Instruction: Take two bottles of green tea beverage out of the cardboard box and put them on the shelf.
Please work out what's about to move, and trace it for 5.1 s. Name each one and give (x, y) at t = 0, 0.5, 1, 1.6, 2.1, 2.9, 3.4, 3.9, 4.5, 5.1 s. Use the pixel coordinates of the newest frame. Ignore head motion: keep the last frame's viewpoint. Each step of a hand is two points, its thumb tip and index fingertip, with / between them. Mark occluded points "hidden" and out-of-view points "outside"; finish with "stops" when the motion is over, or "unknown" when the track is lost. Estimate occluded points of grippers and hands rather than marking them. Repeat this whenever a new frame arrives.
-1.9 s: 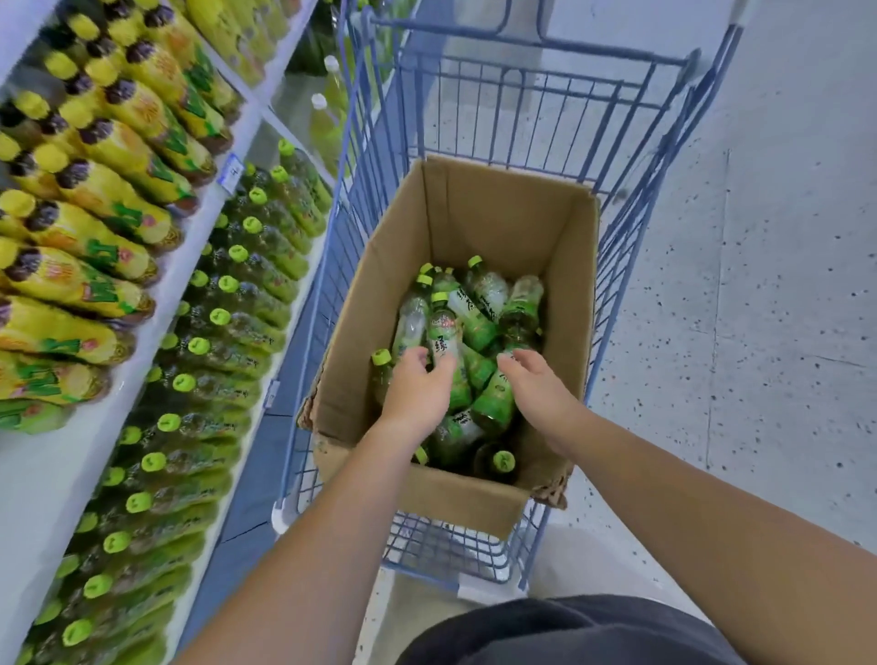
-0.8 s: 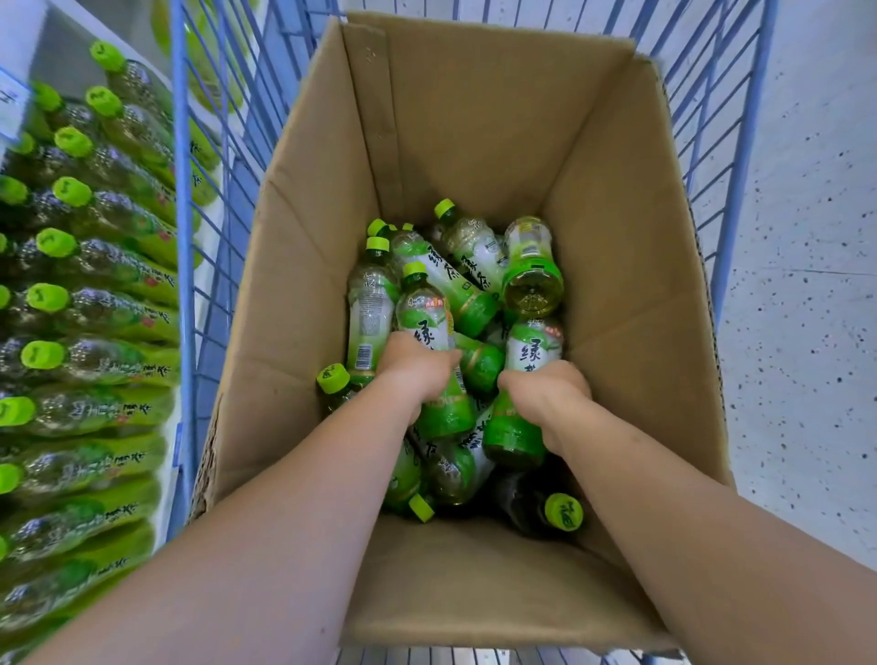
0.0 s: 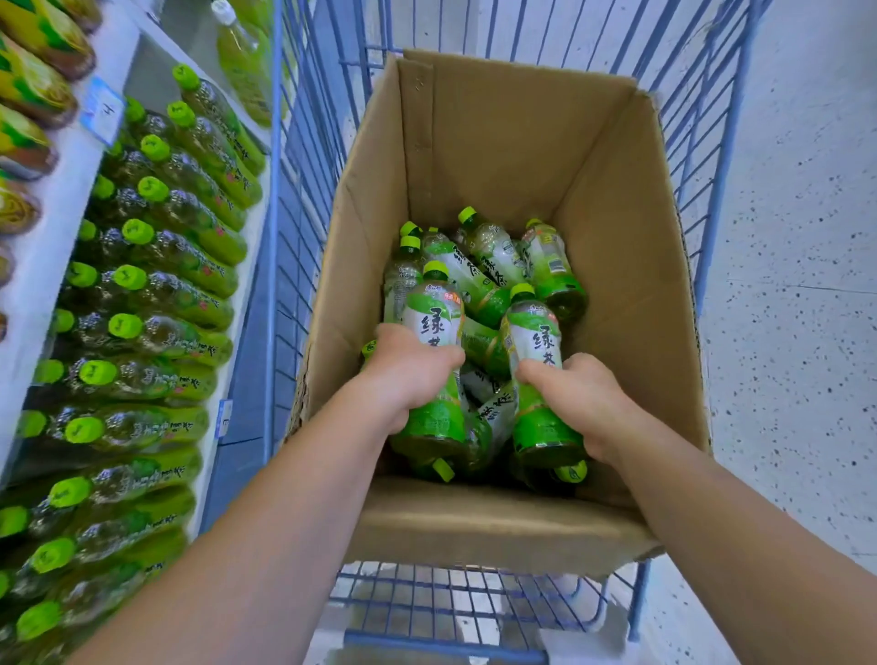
green tea bottle: (432, 363) (403, 348) outside hidden outside outside outside outside outside outside
green tea bottle: (537, 377) (541, 324) (327, 415) hidden outside outside outside outside outside outside
left hand: (463, 351)/(415, 342) (448, 351)/(423, 346) (36, 635)/(16, 622) unknown
right hand: (516, 369)/(528, 378) (517, 343)/(547, 332) (313, 459)/(362, 386) outside outside outside outside outside outside outside

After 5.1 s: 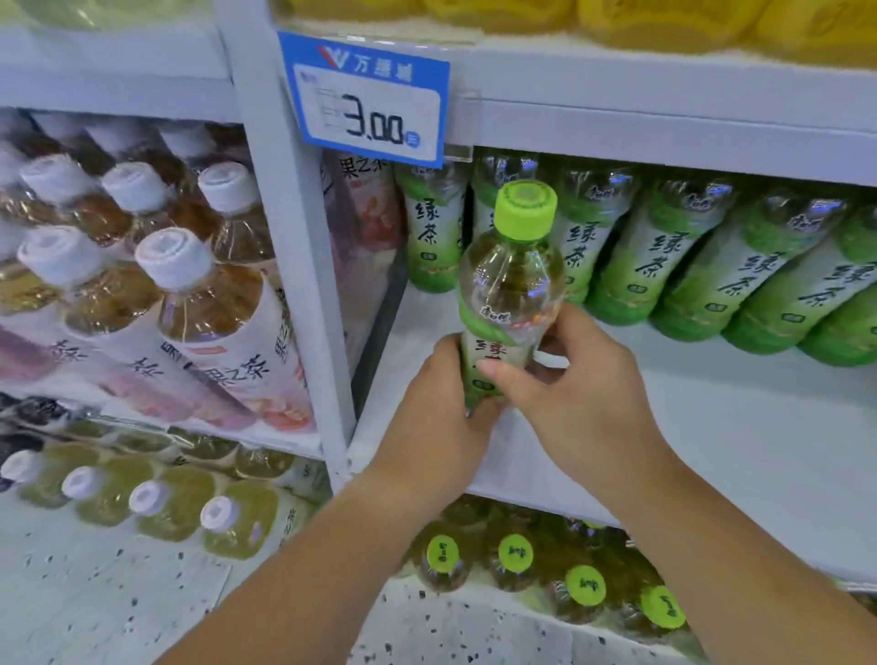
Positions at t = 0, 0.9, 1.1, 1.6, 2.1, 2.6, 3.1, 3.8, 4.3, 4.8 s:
green tea bottle: (507, 295) (428, 242) (427, 244) (420, 267) stops
left hand: (505, 389)/(495, 344) (437, 322)/(406, 298) (442, 328)/(409, 312) (427, 371)/(419, 363) outside/(581, 585) unknown
right hand: (483, 363)/(503, 313) (412, 290)/(435, 257) (412, 286)/(436, 256) (546, 363)/(552, 348) outside unknown

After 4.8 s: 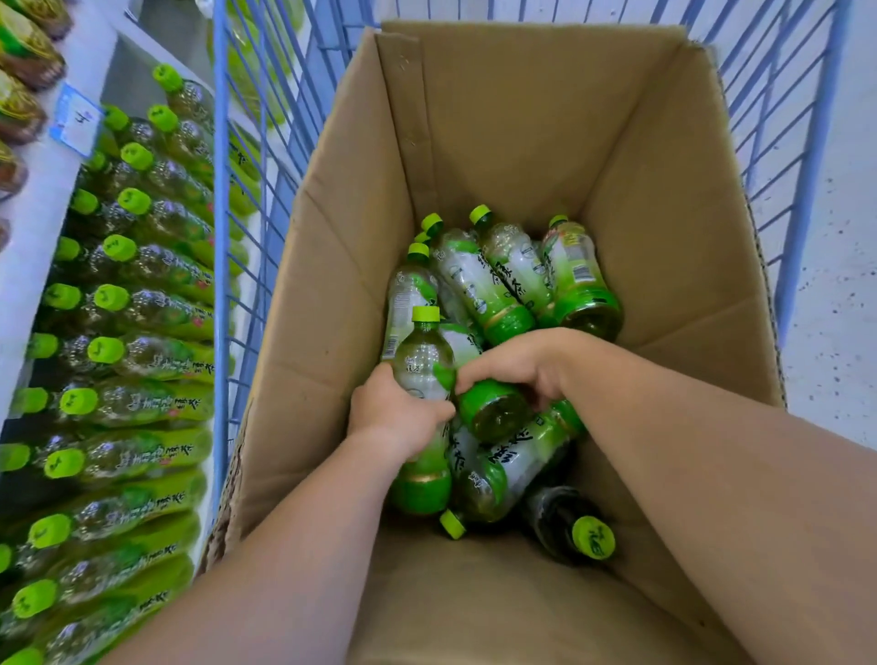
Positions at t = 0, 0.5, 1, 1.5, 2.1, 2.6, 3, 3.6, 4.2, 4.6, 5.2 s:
green tea bottle: (422, 411) (432, 411) (438, 390) (413, 357) outside hidden hidden outside outside outside outside
green tea bottle: (478, 383) (509, 409) (530, 391) (570, 331) hidden hidden hidden outside outside outside outside
left hand: (453, 405)/(420, 384) (478, 397)/(447, 376) (477, 407)/(465, 378) (468, 388)/(457, 349) outside unknown
right hand: (459, 401)/(473, 413) (475, 389)/(494, 403) (514, 412)/(538, 388) (542, 378)/(577, 330) outside/(475, 537) unknown

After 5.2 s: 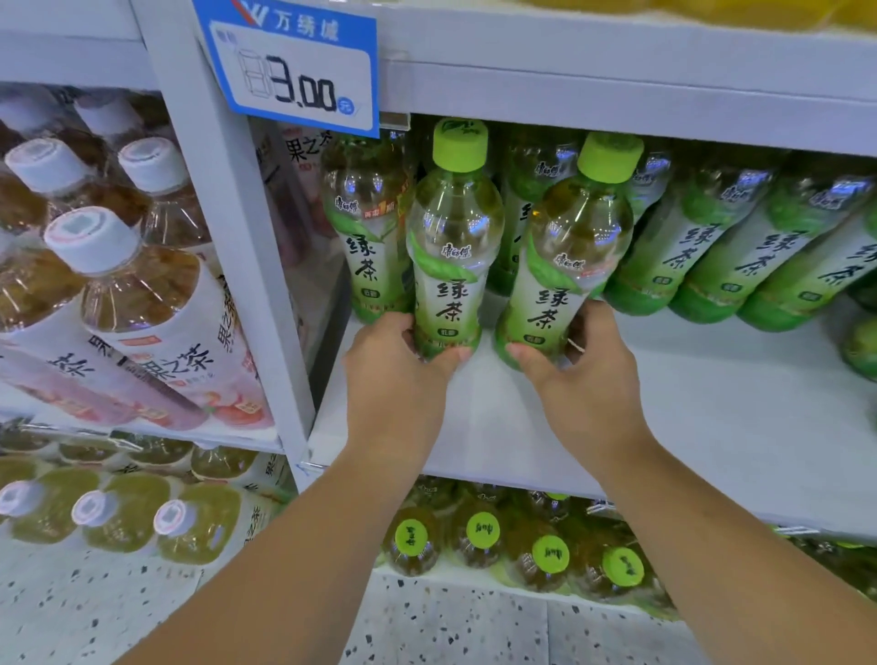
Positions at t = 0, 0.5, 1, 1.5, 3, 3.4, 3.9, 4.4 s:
green tea bottle: (566, 256) (552, 247) (545, 244) (541, 262) stops
left hand: (468, 344)/(436, 332) (465, 324)/(422, 322) (461, 318)/(419, 323) (456, 309)/(433, 313) unknown
right hand: (507, 347)/(546, 306) (509, 335)/(538, 291) (499, 327)/(526, 297) (540, 330)/(563, 310) unknown

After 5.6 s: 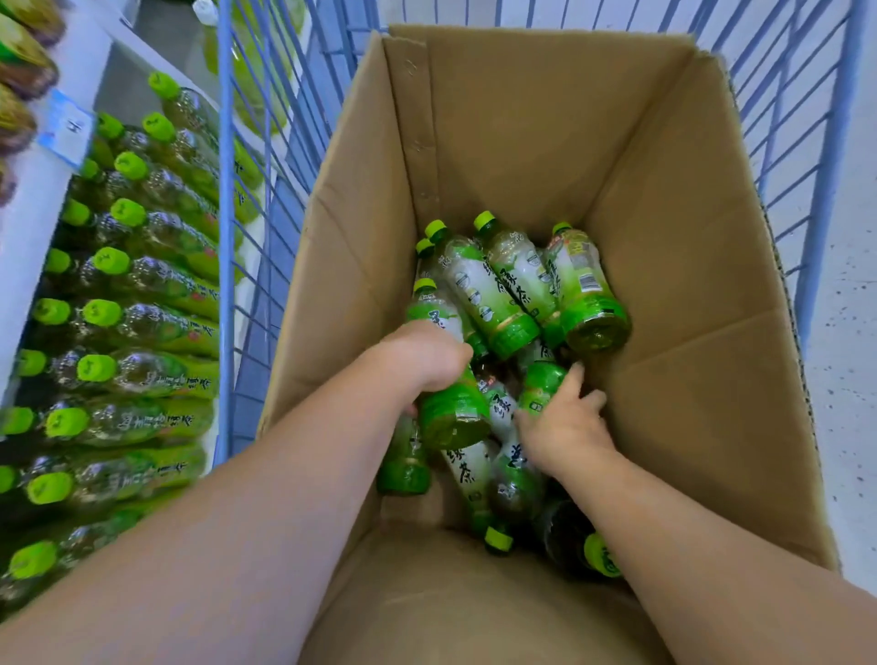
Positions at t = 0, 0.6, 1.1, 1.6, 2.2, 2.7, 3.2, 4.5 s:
green tea bottle: (443, 367) (411, 392) (181, 507) outside hidden hidden hidden outside
green tea bottle: (522, 450) (527, 428) (497, 422) hidden hidden hidden hidden outside
left hand: (464, 355)/(444, 365) (423, 402)/(372, 390) outside/(171, 491) unknown
right hand: (521, 409)/(584, 361) (520, 426)/(481, 405) (502, 446)/(482, 384) outside/(490, 543) unknown

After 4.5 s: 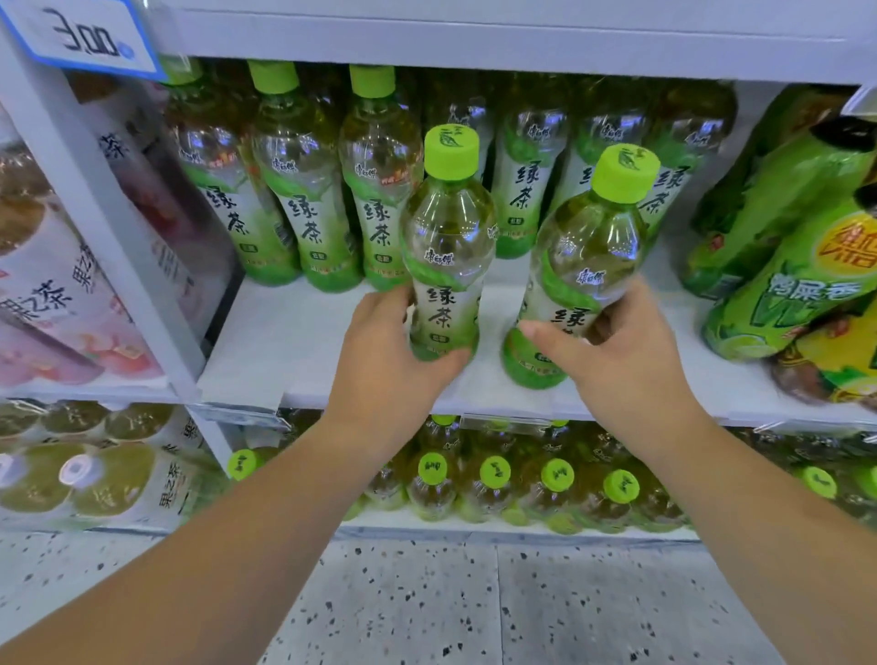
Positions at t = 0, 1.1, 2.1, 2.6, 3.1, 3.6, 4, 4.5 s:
green tea bottle: (447, 250) (463, 186) (449, 190) (449, 190) (449, 190) (449, 190) hidden hidden
green tea bottle: (575, 274) (539, 194) (533, 200) (533, 200) (533, 200) (533, 200) hidden hidden
left hand: (463, 349)/(431, 296) (463, 287)/(435, 307) (471, 280)/(435, 273) (419, 328)/(404, 325) (442, 587)/(440, 465) unknown
right hand: (523, 333)/(560, 284) (511, 291)/(527, 256) (523, 274)/(531, 264) (559, 343)/(569, 336) outside/(835, 658) unknown

